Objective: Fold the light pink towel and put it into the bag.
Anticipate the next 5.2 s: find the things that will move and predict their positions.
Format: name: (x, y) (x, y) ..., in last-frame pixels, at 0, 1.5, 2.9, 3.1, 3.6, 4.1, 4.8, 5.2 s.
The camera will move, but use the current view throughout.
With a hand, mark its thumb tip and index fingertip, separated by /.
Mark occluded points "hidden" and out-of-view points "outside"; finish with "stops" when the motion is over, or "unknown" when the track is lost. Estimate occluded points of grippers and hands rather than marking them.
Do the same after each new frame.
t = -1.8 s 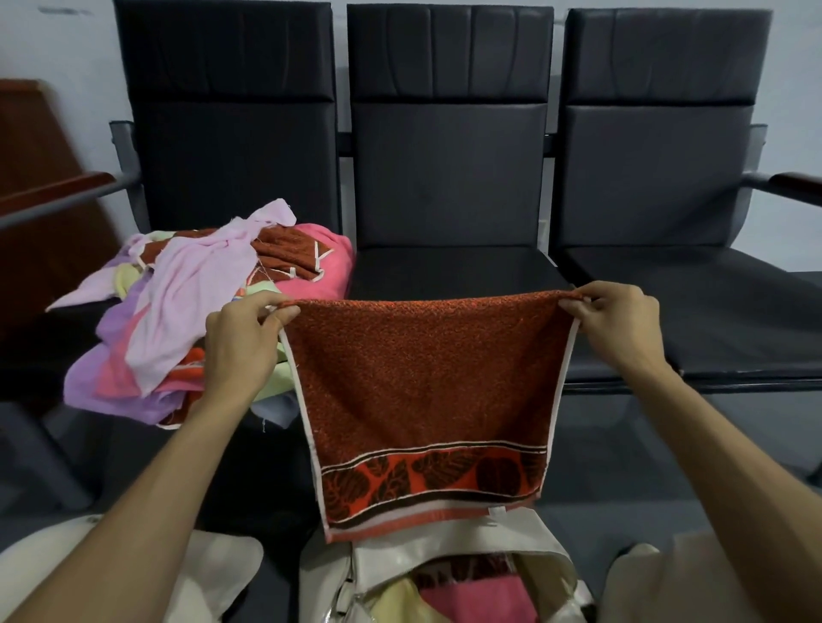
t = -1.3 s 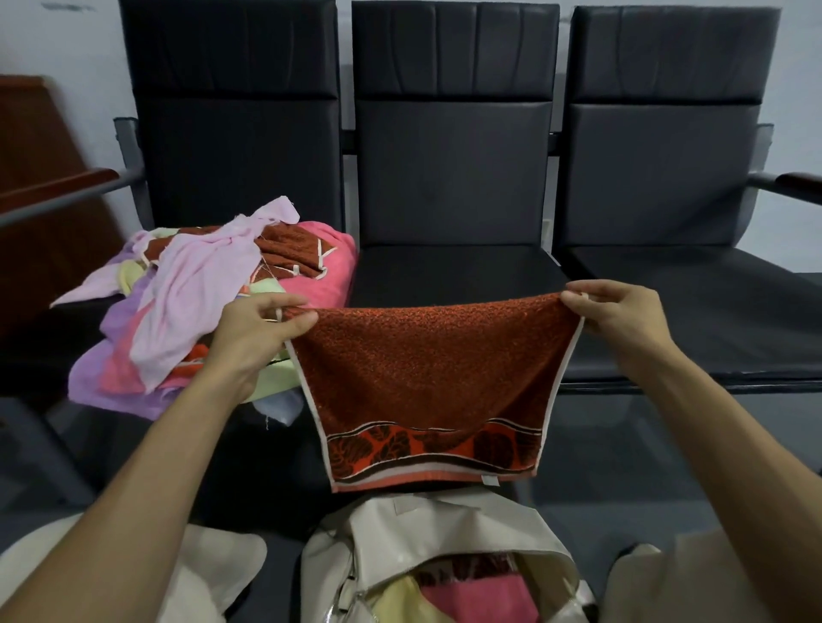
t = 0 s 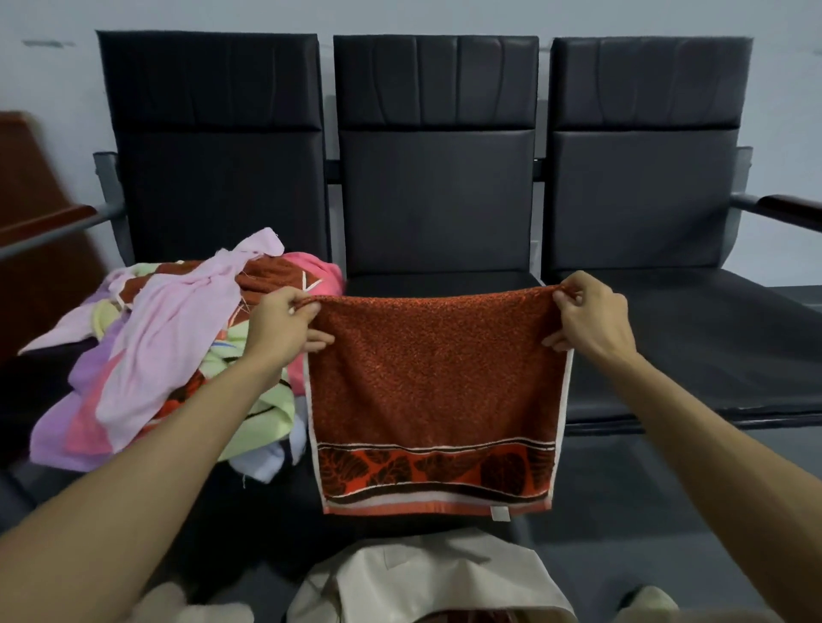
rust-brown towel with patterned border: (437, 401) (445, 360) (393, 395) (383, 399) (421, 389) (417, 403) (452, 593) outside
left hand: (312, 304)/(317, 301) (347, 375)/(352, 366) (316, 349)/(317, 342) (329, 338)/(335, 327) (472, 395)/(472, 370) (384, 374)/(399, 347) (406, 539)/(398, 539) outside
right hand: (563, 292)/(553, 294) (553, 355)/(541, 355) (486, 372)/(488, 384) (469, 389)/(465, 396) (485, 371)/(458, 388) (449, 374)/(444, 375) (472, 502)/(479, 511) outside

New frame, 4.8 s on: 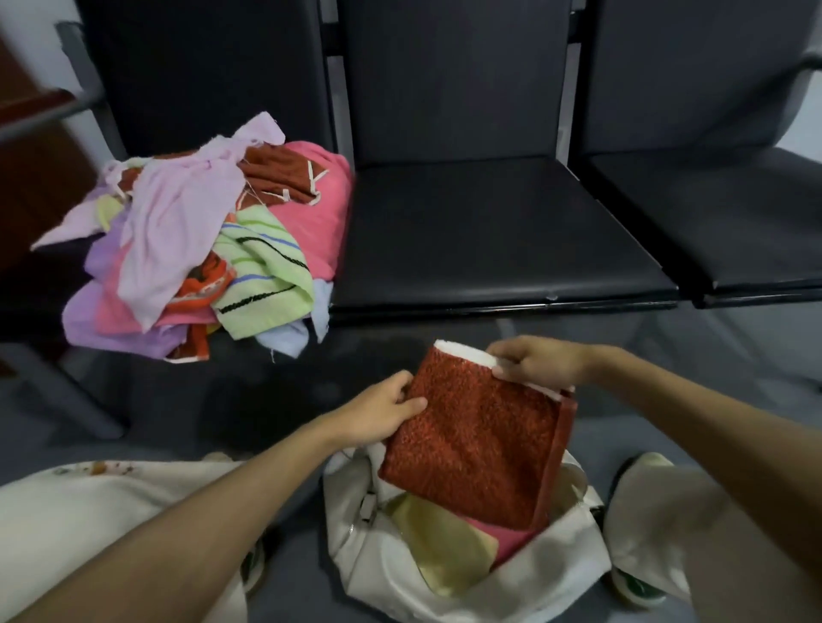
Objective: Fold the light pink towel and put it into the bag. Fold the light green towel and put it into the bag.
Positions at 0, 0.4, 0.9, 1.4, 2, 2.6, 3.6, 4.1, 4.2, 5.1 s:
rust-brown towel with patterned border: (478, 437) (477, 542) (460, 540) (426, 472) (420, 509) (428, 498) stops
light pink towel: (182, 216) (182, 216) (182, 216) (182, 216) (182, 216) (182, 216) (184, 205) (223, 199) (234, 193) (422, 300)
white zippered bag: (462, 540) (462, 540) (464, 521) (473, 513) (469, 519) (451, 468) stops
left hand: (432, 400)/(423, 402) (418, 488)/(419, 496) (406, 462)/(408, 458) (393, 430)/(392, 435) (410, 460)/(409, 462) (390, 383)/(404, 375) (131, 283)/(127, 288) (253, 241)/(262, 250) (264, 232)/(272, 248) (368, 273)/(338, 263)
right hand: (495, 369)/(501, 377) (477, 477)/(471, 477) (475, 501)/(461, 470) (416, 495)/(403, 456) (453, 513)/(425, 488) (442, 372)/(424, 366) (236, 267)/(234, 259) (248, 211)/(253, 220) (279, 214)/(273, 214) (507, 304)/(499, 310)

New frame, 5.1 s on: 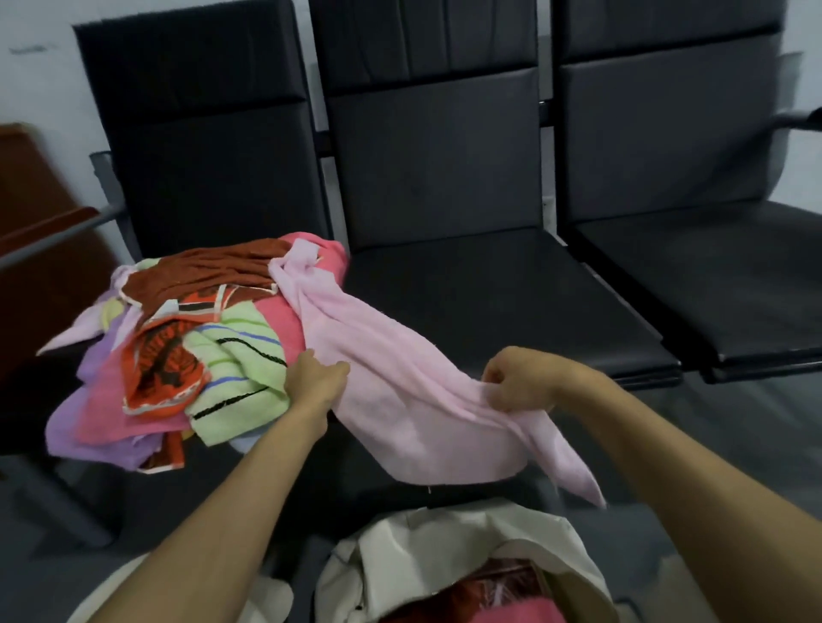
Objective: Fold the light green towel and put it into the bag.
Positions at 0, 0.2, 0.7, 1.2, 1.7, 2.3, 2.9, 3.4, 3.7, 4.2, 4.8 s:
light pink towel: (411, 385) (406, 383) (393, 415) (396, 409) (399, 424) (418, 424) (414, 443) (423, 442) (418, 422) (414, 420) (423, 428)
left hand: (347, 364)/(320, 355) (336, 376)/(330, 372) (345, 408)/(351, 392) (349, 404)/(354, 405) (301, 380)/(308, 390) (277, 377)/(285, 378) (248, 352)/(259, 355) (265, 383)/(276, 366) (232, 341)/(239, 350) (223, 329)/(236, 325) (249, 355)/(261, 359)
right hand: (487, 397)/(480, 402) (490, 406)/(478, 395) (416, 369)/(418, 349) (433, 352)/(431, 356) (457, 374)/(466, 357) (496, 351)/(497, 359) (522, 330)/(538, 324) (535, 361)/(529, 354) (547, 316)/(550, 313) (581, 313)/(565, 299) (550, 321)/(542, 320)

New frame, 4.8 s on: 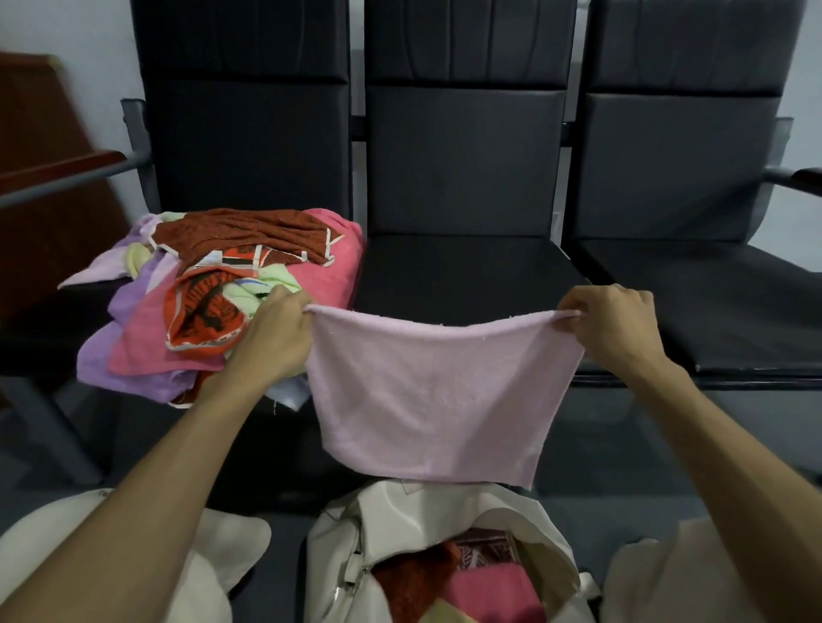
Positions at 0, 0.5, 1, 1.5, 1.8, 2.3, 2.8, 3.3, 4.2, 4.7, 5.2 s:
light pink towel: (437, 398) (444, 401) (436, 384) (449, 333) (455, 290) (462, 325) (460, 338) (458, 338) (415, 349) (450, 346) (457, 355)
left hand: (301, 308)/(307, 315) (322, 303)/(321, 315) (294, 291)/(307, 290) (314, 229)/(327, 236) (336, 186)/(346, 187) (359, 282)/(366, 283) (355, 331)/(355, 329) (364, 328)/(350, 333) (353, 279)/(359, 271) (496, 318)/(504, 327) (407, 341)/(420, 324)
right hand: (566, 315)/(559, 313) (580, 300)/(571, 304) (567, 297)/(567, 293) (573, 226)/(576, 228) (578, 182)/(576, 182) (581, 270)/(581, 272) (575, 333)/(576, 326) (559, 342)/(568, 348) (491, 345)/(500, 347) (508, 330)/(492, 340) (500, 330)/(495, 332)

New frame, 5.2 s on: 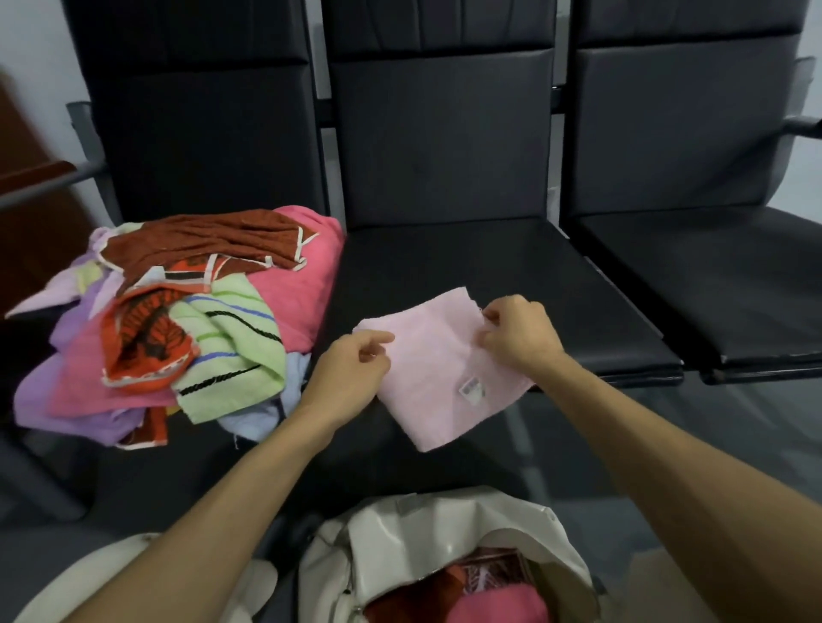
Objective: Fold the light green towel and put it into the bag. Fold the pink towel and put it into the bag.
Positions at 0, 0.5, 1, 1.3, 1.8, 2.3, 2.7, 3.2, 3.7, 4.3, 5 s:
light pink towel: (439, 367) (458, 406) (464, 430) (482, 505) outside outside (470, 595) (482, 588) stops
white zippered bag: (447, 563) (447, 563) (447, 563) (447, 563) (447, 563) outside (463, 617) (460, 622) outside (447, 569) (447, 569)
left hand: (379, 356)/(393, 334) (424, 388)/(432, 377) (418, 370)/(425, 361) (434, 436)/(440, 433) (450, 570)/(455, 560) (412, 557)/(422, 545) (412, 482)/(409, 479) (418, 488)/(416, 482) (433, 501)/(434, 479) (278, 382)/(295, 376) (111, 363)/(112, 367)
right hand: (489, 333)/(484, 335) (473, 349)/(456, 309) (500, 400)/(522, 399) (520, 449)/(535, 465) (523, 597)/(498, 579) (522, 597)/(514, 590) (485, 587)/(493, 536) (435, 592)/(433, 549) (477, 589)/(465, 578) (362, 386)/(351, 388) (225, 358)/(213, 359)

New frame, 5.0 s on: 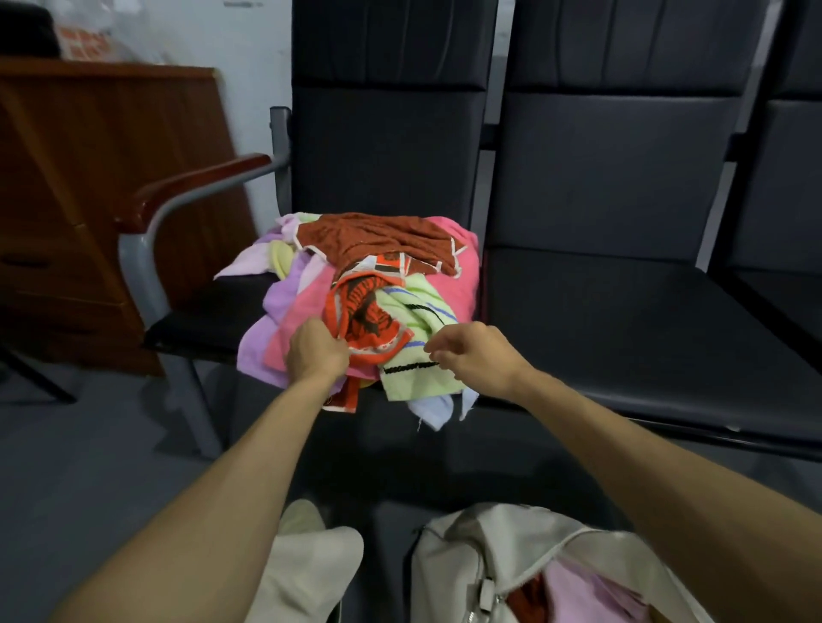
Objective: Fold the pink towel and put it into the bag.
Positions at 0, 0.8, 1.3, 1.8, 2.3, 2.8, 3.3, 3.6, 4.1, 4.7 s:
rust-brown towel with orange trim: (372, 249) (403, 277) (500, 343) (510, 363) (493, 383) (481, 384) (508, 405) (515, 407) (545, 408) (535, 409)
left hand: (334, 335)/(336, 338) (464, 326)/(477, 338) (522, 351)/(495, 340) (548, 338)/(489, 334) (518, 367)/(538, 370) (490, 359)/(491, 352) (465, 356)/(459, 349) (493, 351)/(490, 375) (479, 326)/(467, 356) (475, 350)/(476, 344)
right hand: (439, 350)/(424, 349) (488, 308)/(489, 307) (683, 388)/(687, 372) (695, 418)/(701, 408) (598, 364)/(597, 370) (589, 377)/(604, 373) (684, 402)/(674, 403) (726, 393)/(716, 398) (784, 410)/(779, 372) (767, 403)/(765, 395)

